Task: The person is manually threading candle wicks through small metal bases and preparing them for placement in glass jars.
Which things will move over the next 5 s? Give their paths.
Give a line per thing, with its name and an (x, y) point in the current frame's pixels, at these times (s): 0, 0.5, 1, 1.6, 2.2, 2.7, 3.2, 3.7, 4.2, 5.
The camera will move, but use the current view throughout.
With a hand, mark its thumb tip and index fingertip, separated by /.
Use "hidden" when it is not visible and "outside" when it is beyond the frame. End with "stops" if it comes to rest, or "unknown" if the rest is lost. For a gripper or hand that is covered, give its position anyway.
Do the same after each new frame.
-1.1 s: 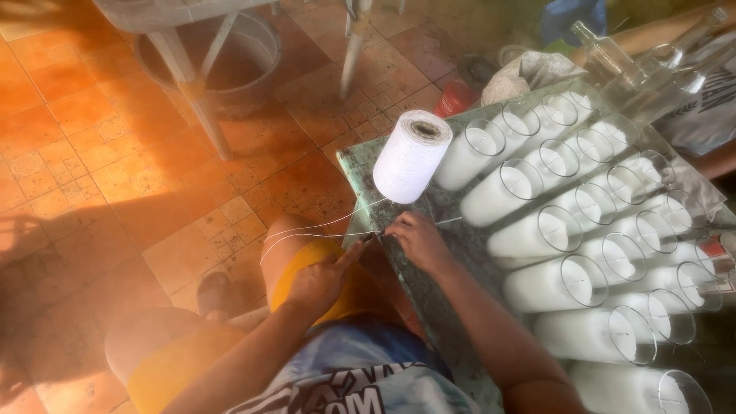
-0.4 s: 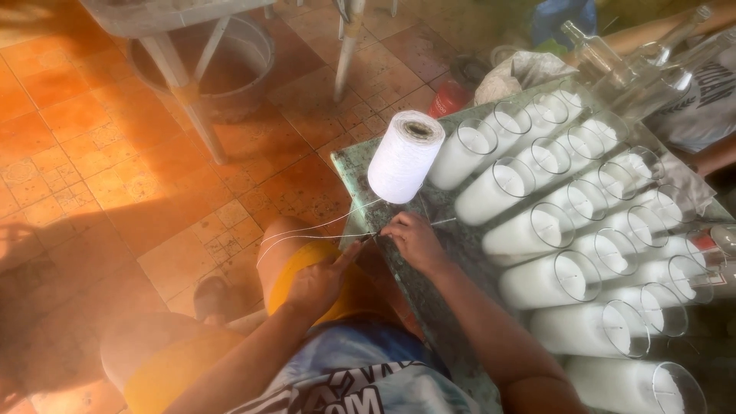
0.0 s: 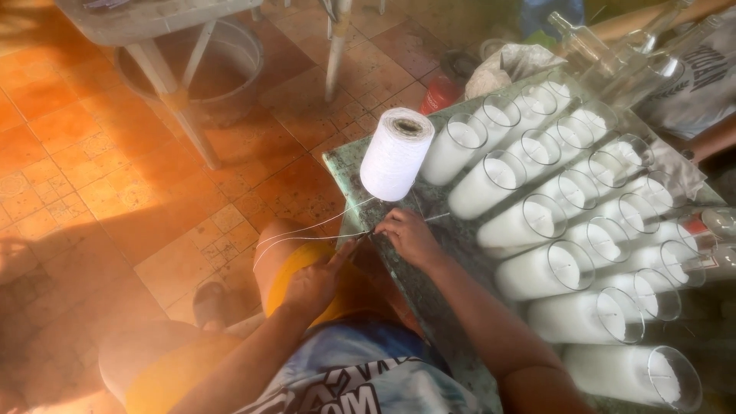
small utility knife: (360, 241) (361, 248) (363, 251) (362, 247) (360, 248) (360, 248) (357, 246) (356, 251) (364, 254) (420, 266)
left hand: (333, 270)/(347, 246) (328, 277)/(347, 246) (336, 278)/(349, 248) (332, 270)/(347, 244) (328, 273)/(348, 243) (331, 275)/(351, 242) (327, 274)/(347, 238) (334, 271)/(351, 243) (337, 257)/(365, 253) (385, 234)/(393, 223)
right hand: (385, 226)/(376, 233) (383, 231)/(377, 234) (385, 235)/(378, 238) (385, 233)/(377, 235) (381, 232)/(376, 235) (383, 234)/(377, 236) (385, 230)/(375, 232) (412, 204)/(401, 206) (511, 184)/(510, 169) (454, 202)/(453, 193)

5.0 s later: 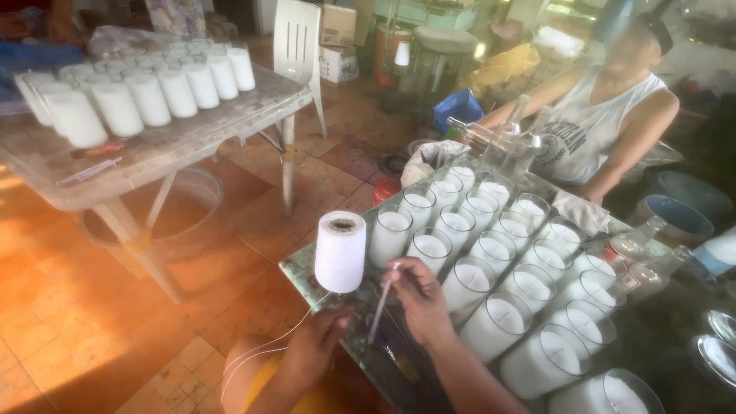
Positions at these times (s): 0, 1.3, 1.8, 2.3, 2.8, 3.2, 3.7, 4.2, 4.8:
thin white wick stick: (381, 306) (233, 338) (271, 323) (382, 289) (376, 287) (374, 286) (377, 292) stops
white wick string trailing from spool: (243, 355) (229, 367) (237, 359) (237, 359) (237, 359) (237, 359) (237, 359) (243, 360) (255, 348)
thin wick piece: hidden hidden hidden hidden hidden hidden (377, 290) (379, 294) (397, 257)
left hand: (345, 322)/(353, 311) (273, 362)/(276, 353) (292, 373)/(291, 363) (286, 372)/(293, 363) (284, 374)/(292, 368) (287, 376)/(293, 372) (299, 361)/(299, 360) (317, 347)/(319, 348) (216, 382)/(228, 380)
right hand: (393, 278)/(391, 271) (284, 322)/(276, 328) (294, 340)/(295, 339) (403, 303)/(406, 303) (388, 315)/(392, 310) (395, 308)/(391, 310) (380, 310)/(390, 309) (384, 317)/(392, 317) (393, 245)/(394, 241)

